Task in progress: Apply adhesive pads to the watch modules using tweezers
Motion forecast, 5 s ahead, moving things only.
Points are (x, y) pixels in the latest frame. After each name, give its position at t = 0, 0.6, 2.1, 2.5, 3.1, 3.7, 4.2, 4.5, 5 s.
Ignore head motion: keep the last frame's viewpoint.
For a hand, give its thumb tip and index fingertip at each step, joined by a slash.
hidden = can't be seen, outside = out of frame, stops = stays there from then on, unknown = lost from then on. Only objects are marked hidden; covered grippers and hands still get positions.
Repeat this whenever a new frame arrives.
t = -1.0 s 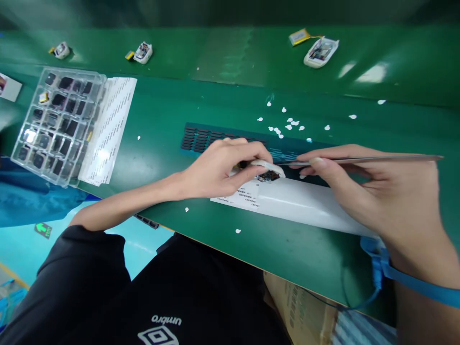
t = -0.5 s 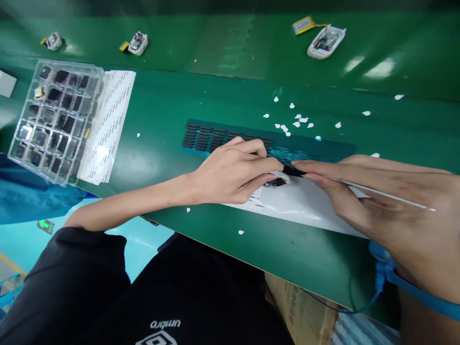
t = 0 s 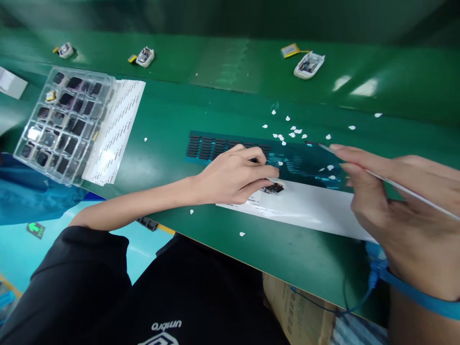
metal tweezers: (385, 180) (389, 193) (312, 238) (315, 236) (320, 233) (322, 232) (319, 227) (329, 232) (311, 230)
white watch module with battery: (272, 187) (275, 186) (257, 147) (259, 140) (242, 63) (202, 56) stops
white watch module with battery: (309, 65) (309, 65) (309, 65) (309, 65) (309, 65) (256, 69) (284, 178) (278, 180) (267, 183)
left hand: (272, 180)/(273, 178) (272, 186)/(274, 188) (259, 162)/(235, 165) (283, 159)/(252, 159) (234, 92)/(241, 64) (258, 71)/(263, 65) (296, 176)/(293, 169) (287, 177)/(280, 170) (273, 183)/(279, 181)
right hand: (331, 170)/(330, 150) (330, 165)/(341, 142) (288, 201)/(274, 180) unknown

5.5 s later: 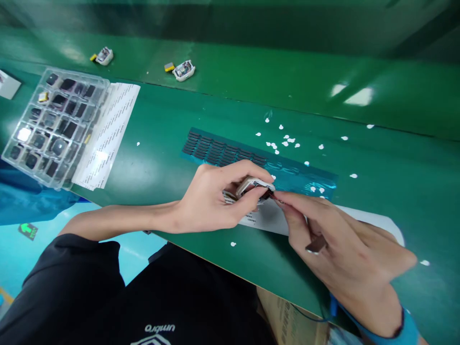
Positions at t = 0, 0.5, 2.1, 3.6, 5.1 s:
metal tweezers: (316, 244) (319, 245) (275, 244) hidden (352, 188)
white watch module with battery: (255, 190) (267, 206) (249, 198) (253, 215) (254, 203)
left hand: (264, 191)/(269, 188) (275, 210)/(285, 206) (258, 206)/(255, 198) (249, 212)/(251, 215) (262, 208)/(263, 207)
right hand: (283, 203)/(272, 190) (301, 200)/(283, 185) (266, 219)/(272, 187) unknown

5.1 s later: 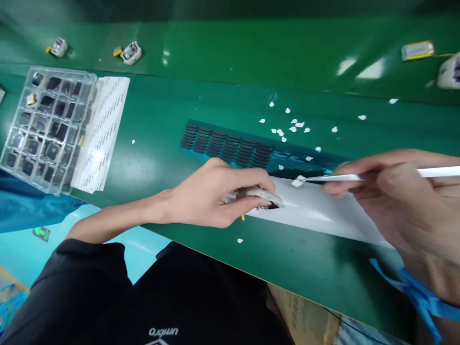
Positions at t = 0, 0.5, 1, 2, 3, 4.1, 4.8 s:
metal tweezers: (377, 175) (365, 201) (357, 201) (379, 185) (372, 185) (371, 192) (415, 262)
white watch module with battery: (260, 198) (270, 203) (268, 204) (268, 178) (265, 188) (273, 193) (253, 139)
left hand: (269, 204)/(269, 202) (272, 223)/(296, 201) (270, 221)/(295, 197) (266, 179)/(278, 175) (260, 184)/(268, 184) (263, 186)/(268, 187) (249, 135)/(252, 149)
right hand: (373, 164)/(337, 176) (338, 185)/(310, 196) (312, 186)/(296, 196) (335, 178)/(319, 179) (312, 183)/(305, 188) (310, 187)/(308, 185) (351, 224)/(368, 194)

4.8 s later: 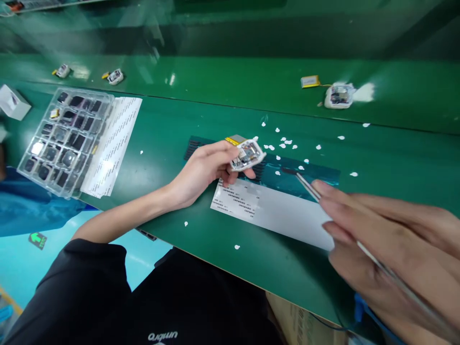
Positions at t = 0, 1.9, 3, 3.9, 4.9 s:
metal tweezers: (370, 255) (323, 235) (312, 248) (312, 226) (304, 237)
white watch module with battery: (247, 154) (250, 169) (214, 92) stops
white watch module with battery: (339, 95) (339, 95) hidden (263, 194) (254, 206)
left hand: (244, 151)/(247, 162) (256, 175)/(253, 158) unknown
right hand: (329, 229)/(329, 200) (298, 212)/(276, 188) (278, 213)/(262, 203) (277, 204)/(282, 197) (290, 206)/(278, 200)

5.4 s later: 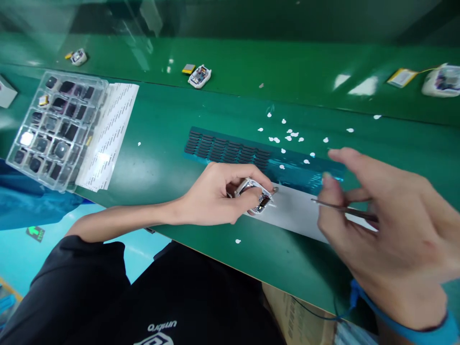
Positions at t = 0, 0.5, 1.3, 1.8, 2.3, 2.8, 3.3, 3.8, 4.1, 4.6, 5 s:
metal tweezers: (345, 210) (288, 232) (314, 224) (304, 221) (297, 222) (290, 222) (276, 232) (312, 217) (314, 204) (361, 239) (339, 177)
white watch module with battery: (255, 196) (256, 198) (257, 200) (253, 196) (254, 196) (255, 199) (257, 201) (261, 212) (264, 209) (244, 194) (240, 191)
left hand: (259, 197)/(270, 198) (258, 202)/(262, 191) (252, 200)/(263, 202) (254, 198)/(261, 196) (258, 197)/(256, 189) (259, 201)/(257, 191) (267, 206)/(261, 199) (268, 210)/(264, 212) (261, 212)/(276, 210) (253, 199)/(254, 203) (243, 195)/(247, 197)
right hand: (319, 183)/(321, 157) (292, 210)/(273, 193) (282, 198)/(279, 199) (285, 197)/(276, 191) unknown

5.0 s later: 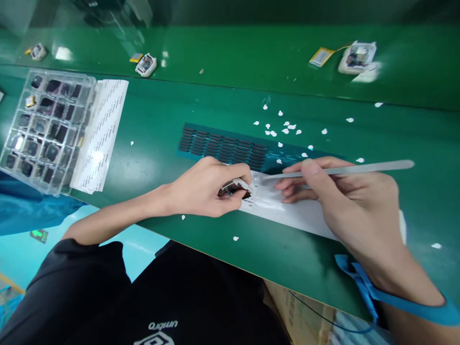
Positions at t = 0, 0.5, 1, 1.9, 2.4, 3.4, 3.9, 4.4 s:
metal tweezers: (338, 171) (328, 170) (361, 168) (355, 188) (350, 187) (362, 167) (325, 159) (335, 157)
white watch module with battery: (235, 189) (242, 186) (245, 179) (262, 199) (261, 200) (256, 190) (245, 158) (250, 164)
left hand: (239, 192)/(244, 193) (248, 190)/(250, 188) (251, 182)/(252, 181) (256, 216)/(296, 200) (256, 216)/(295, 198) (252, 189)/(274, 182) (242, 155)/(243, 158) (245, 162)/(250, 161)
right hand: (295, 161)/(282, 180) (287, 163)/(274, 186) (325, 157)/(296, 177) (312, 176)/(285, 196) (311, 175)/(284, 201) (396, 152)/(336, 167) (296, 156)/(278, 149) (306, 152)/(285, 157)

